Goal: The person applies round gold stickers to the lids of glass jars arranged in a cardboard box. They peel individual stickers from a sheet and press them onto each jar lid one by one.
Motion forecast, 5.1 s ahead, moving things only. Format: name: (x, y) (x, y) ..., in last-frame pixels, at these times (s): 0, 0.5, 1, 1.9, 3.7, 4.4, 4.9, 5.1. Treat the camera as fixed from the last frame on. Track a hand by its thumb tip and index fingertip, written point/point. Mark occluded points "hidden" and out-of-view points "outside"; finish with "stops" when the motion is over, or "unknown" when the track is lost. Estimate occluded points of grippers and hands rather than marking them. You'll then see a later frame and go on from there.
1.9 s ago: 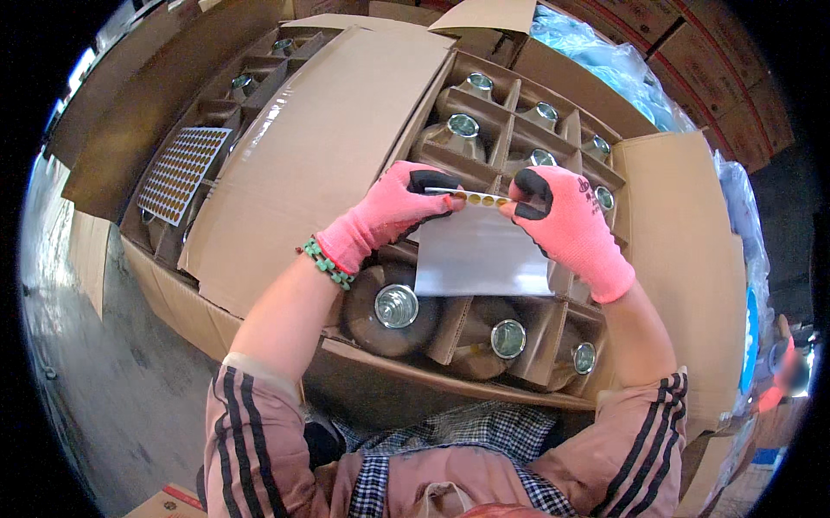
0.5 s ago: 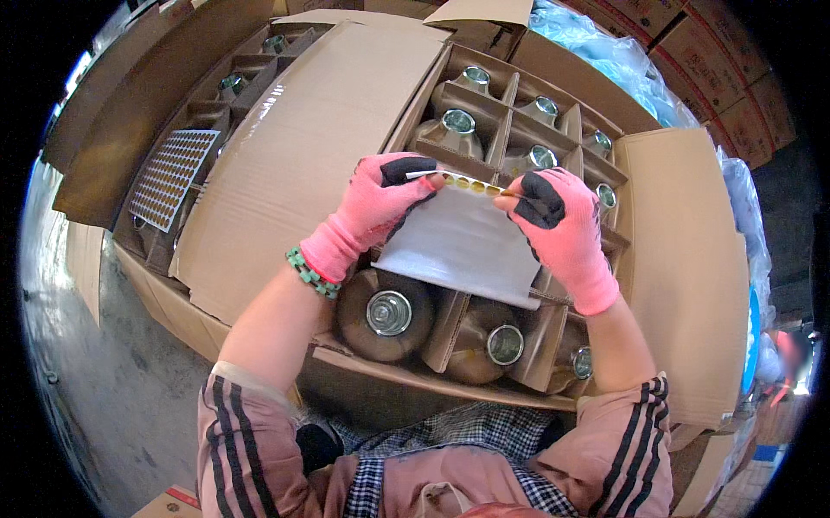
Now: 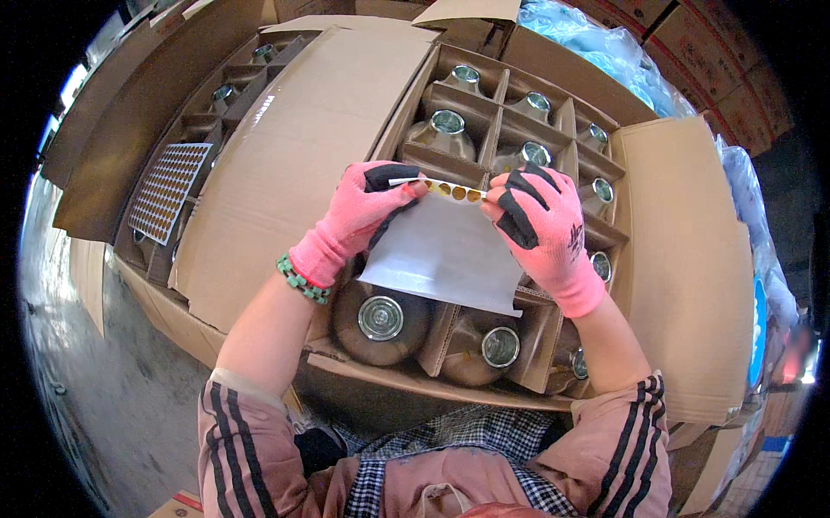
white backing sheet with a few gold stickers: (445, 246) (453, 245) (448, 252) (454, 247) (443, 233) (448, 227) (455, 231) (456, 231)
right hand: (499, 212)/(500, 198) (536, 168)/(538, 162) (583, 142)/(591, 133) (615, 94)/(619, 91) (475, 199)/(487, 186) (505, 152)/(506, 136) (520, 109)/(525, 102) (526, 108)/(526, 98)

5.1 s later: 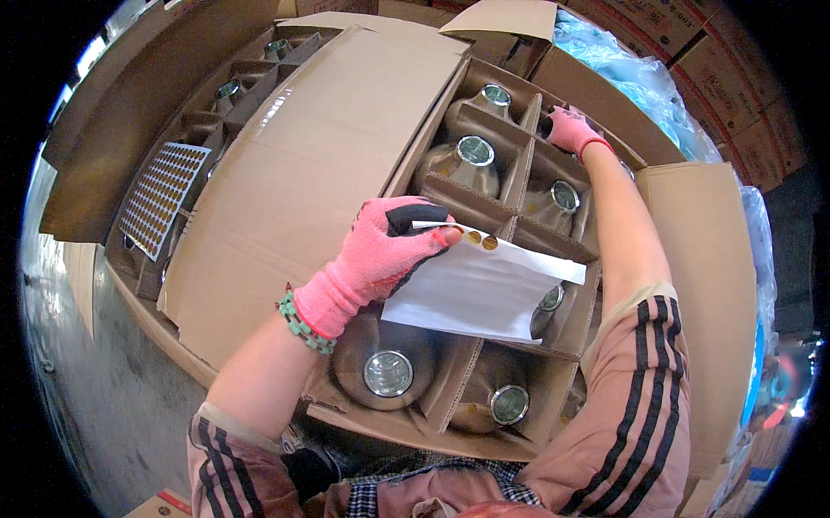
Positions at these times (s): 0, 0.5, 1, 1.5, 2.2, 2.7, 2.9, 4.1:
white backing sheet with a few gold stickers: (477, 284) (479, 277) (471, 264) (464, 267) (461, 268) (461, 267) (466, 265) (479, 266)
left hand: (452, 238)/(449, 227) (461, 228)/(456, 220) (461, 224)/(457, 212) (456, 223)/(456, 210) (449, 211)/(448, 203) (444, 208)/(445, 203) (441, 218)/(442, 214) (460, 219)/(454, 220)
right hand: (550, 134)/(551, 122) (562, 107)/(575, 99) (500, 227)/(517, 219) (498, 228)/(512, 217) (507, 231)/(498, 211) (509, 223)/(501, 212) (518, 113)/(524, 95) (475, 93)/(497, 71)

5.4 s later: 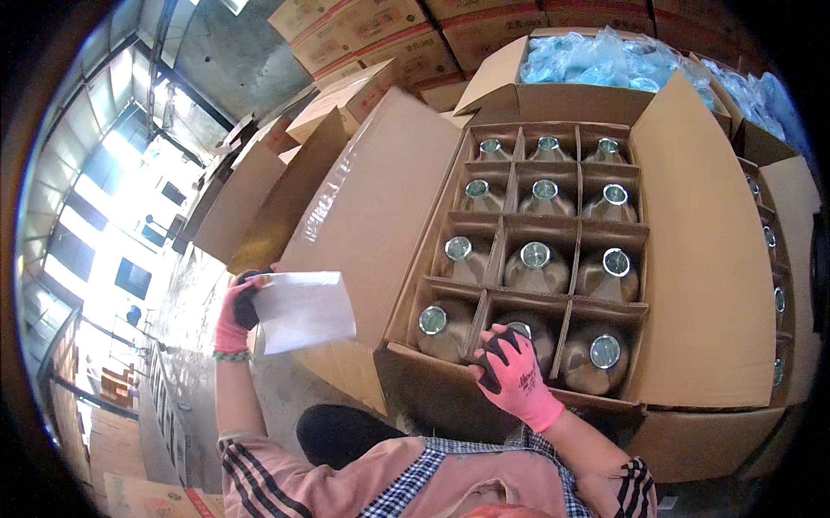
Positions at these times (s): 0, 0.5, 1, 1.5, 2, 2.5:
white backing sheet with a few gold stickers: (303, 311) (415, 439) (307, 323) (278, 284) (264, 320) (261, 308)
long taped cardboard box flap: (332, 194) (466, 248) (460, 240) stops
long brown cardboard box flap: (288, 194) (288, 194) (256, 229) (261, 222) (276, 229) (292, 222)
left hand: (257, 285)/(266, 283) (427, 377)/(438, 377) (274, 313)/(276, 299) (253, 278)/(256, 274) (243, 298)/(247, 291) (246, 312)/(254, 305)
right hand: (477, 373)/(481, 358) (497, 387)/(504, 357) (465, 379)/(476, 360) (387, 375)/(400, 331) (392, 375)/(393, 359) (382, 370)/(382, 357)

